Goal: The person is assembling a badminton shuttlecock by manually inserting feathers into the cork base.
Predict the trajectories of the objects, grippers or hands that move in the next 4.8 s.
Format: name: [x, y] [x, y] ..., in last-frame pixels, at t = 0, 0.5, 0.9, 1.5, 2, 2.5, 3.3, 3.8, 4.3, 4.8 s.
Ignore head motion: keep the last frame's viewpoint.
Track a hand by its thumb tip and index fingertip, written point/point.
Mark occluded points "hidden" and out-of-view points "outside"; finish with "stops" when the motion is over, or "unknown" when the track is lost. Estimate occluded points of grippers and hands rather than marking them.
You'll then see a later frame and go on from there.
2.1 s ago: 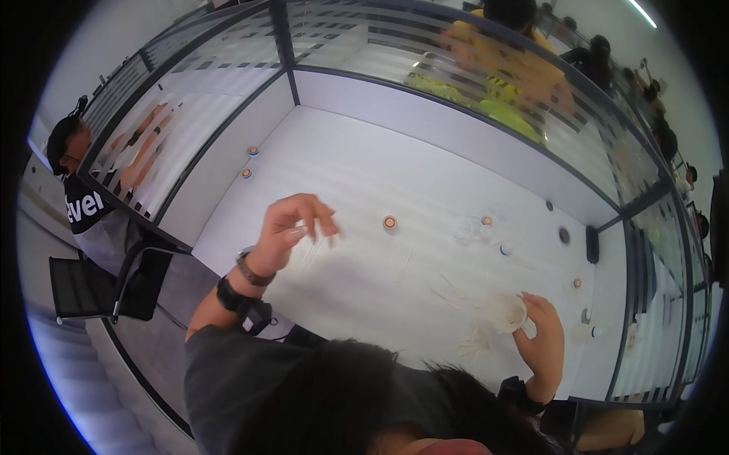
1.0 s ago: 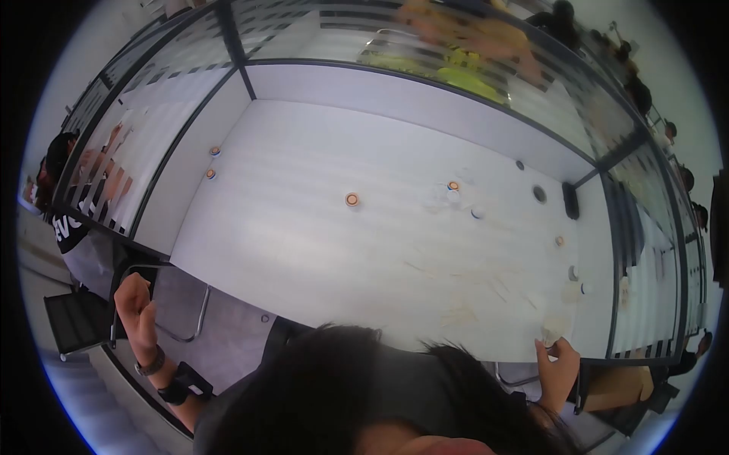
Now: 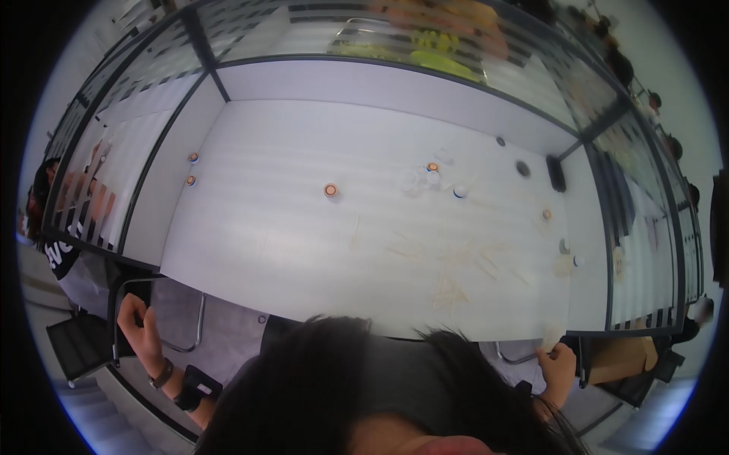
white feathered shuttlecock: [551, 339] [560, 313] [561, 297] [566, 291] stops
pile of loose white feathers: [461, 267] [461, 267] [461, 267] [461, 267] [461, 267] [461, 267] [456, 273] [444, 243] [455, 233] [455, 233]
left hand: [148, 307]/[139, 319] [171, 248]/[156, 259] [276, 218]/[253, 204] [324, 240]/[326, 177] [322, 234]/[312, 165] [262, 169]/[257, 155] [239, 167]/[258, 185] [238, 167]/[257, 187] [252, 174]/[259, 173] [268, 197]/[232, 155]
right hand: [536, 353]/[549, 350] [550, 325]/[562, 322] [556, 313]/[566, 305] [568, 300]/[578, 297] [577, 288]/[587, 281] [596, 279]/[603, 277] [448, 327]/[470, 267] [435, 283]/[450, 218] [475, 257]/[504, 199] [494, 283]/[524, 241]

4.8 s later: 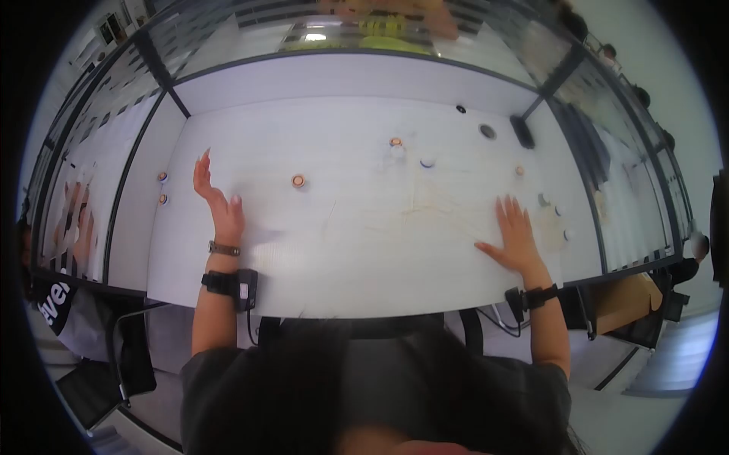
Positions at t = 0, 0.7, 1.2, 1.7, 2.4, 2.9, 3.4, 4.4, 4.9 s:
cork base with blue band: [518, 171] [518, 171] [518, 171] [518, 171] [518, 171] [518, 171] [500, 157] [456, 128] [443, 130]
left hand: [237, 196]/[198, 162] [222, 185]/[195, 158] [221, 186]/[205, 152] [207, 180]/[205, 153] unknown
right hand: [479, 246]/[501, 199] [474, 232]/[503, 179] [486, 291]/[526, 244] [459, 258]/[486, 212] [493, 193]/[512, 166] [491, 189]/[510, 174] [487, 189]/[504, 159] [448, 133]/[448, 117] [488, 154]/[513, 133]

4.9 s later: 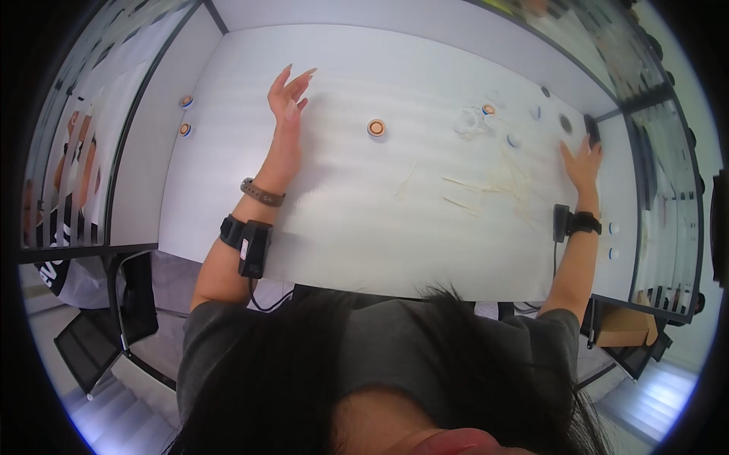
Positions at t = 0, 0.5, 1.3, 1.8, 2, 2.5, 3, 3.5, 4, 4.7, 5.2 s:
left hand: [289, 106]/[290, 64] [283, 94]/[294, 66] [278, 90]/[293, 68] [280, 93]/[297, 69] [275, 93]/[294, 68] [280, 95]/[302, 71] [289, 98]/[309, 72] [299, 107]/[315, 74] [303, 110]/[320, 75] unknown
right hand: [560, 145]/[587, 134] [563, 158]/[579, 150] [551, 172]/[567, 153] [550, 174]/[569, 162] [540, 183]/[553, 163] [580, 189]/[585, 192] [590, 186]/[593, 186] [598, 194]/[598, 193] [602, 191]/[602, 191] [600, 178]/[600, 177] [600, 161]/[602, 163]

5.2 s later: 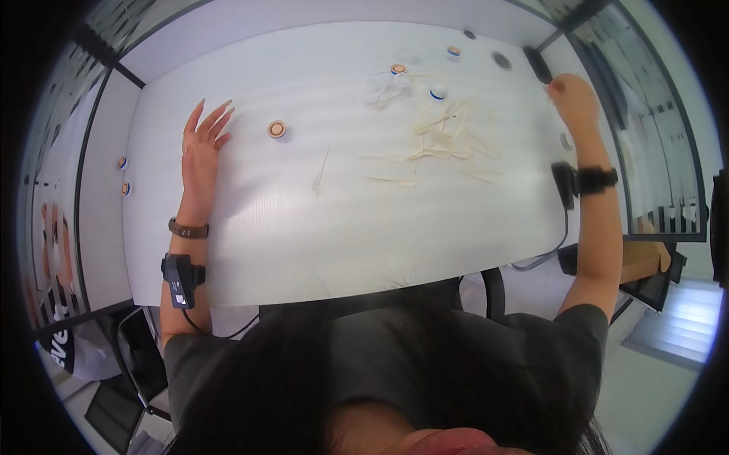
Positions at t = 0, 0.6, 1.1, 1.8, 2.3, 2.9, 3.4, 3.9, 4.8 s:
cork base with blue band: [437, 92] [437, 92] [430, 90] [480, 93] [509, 96] stops
pile of loose white feathers: [448, 136] [448, 136] [448, 136] [448, 136] [436, 139] [432, 140] [435, 144] [427, 144] [424, 156]
left hand: [185, 140]/[206, 99] [179, 138]/[191, 100] [201, 159]/[192, 99] [231, 159]/[201, 100] [233, 162]/[190, 101] [173, 149]/[180, 126] [158, 148]/[179, 133] [150, 154]/[172, 140] [149, 157]/[167, 177]
right hand: [548, 85]/[552, 86] [493, 93]/[480, 89] [424, 115]/[420, 98] [486, 110]/[501, 95] [420, 121]/[423, 82] [410, 108]/[414, 82] [427, 100]/[439, 75] [427, 112]/[435, 102] [398, 165]/[383, 111]

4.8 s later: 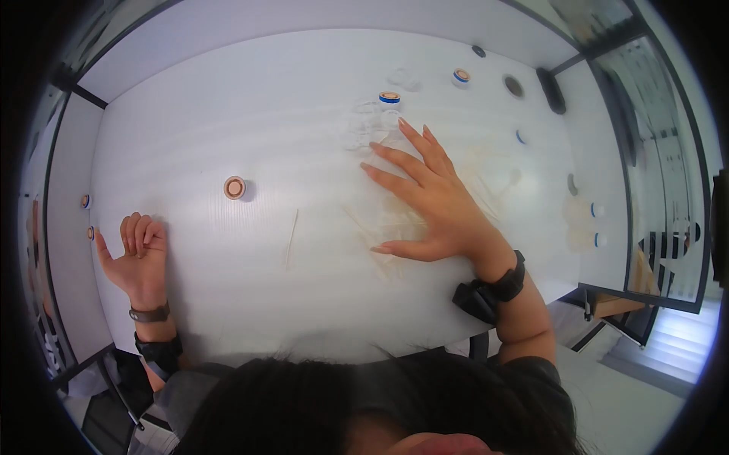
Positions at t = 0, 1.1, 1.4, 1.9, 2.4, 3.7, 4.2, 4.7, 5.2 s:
pile of loose white feathers: [416, 217] [418, 222] [416, 218] [417, 227] [423, 232] [423, 232] [374, 272] [392, 277] [380, 267]
left hand: [100, 225]/[123, 246] [89, 231]/[112, 236] [89, 228]/[111, 234] [89, 229]/[114, 240] [80, 231]/[109, 240] [312, 290]/[295, 218] [360, 298]/[350, 221] [335, 310]/[328, 234] [360, 293]/[350, 220]
right hand: [384, 244]/[369, 172] [399, 233]/[398, 193] [389, 237]/[389, 185] [411, 202]/[424, 204] [459, 154]/[472, 138] [463, 242]/[521, 171] [370, 329]/[399, 245] [473, 275]/[537, 208] [380, 290]/[451, 204]

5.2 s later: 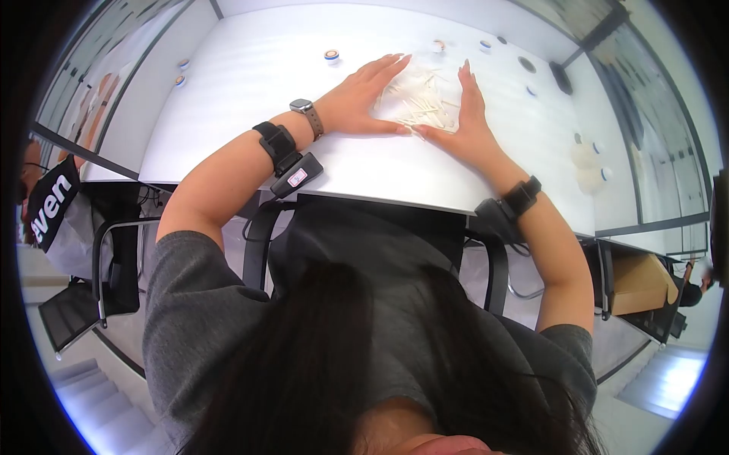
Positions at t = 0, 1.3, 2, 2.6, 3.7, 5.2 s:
pile of loose white feathers: [421, 102] [411, 88] [407, 86] [420, 89] [397, 80] [397, 80]
left hand: [402, 129]/[408, 60] [400, 99]/[404, 64] [405, 111]/[405, 52] [399, 93]/[404, 59] [348, 58]/[339, 38] [339, 66]/[342, 53]
right hand: [417, 134]/[467, 68] [429, 97]/[429, 52] [413, 98]/[417, 50] [423, 117]/[427, 64] [447, 107]/[449, 71] [447, 99]/[440, 77]

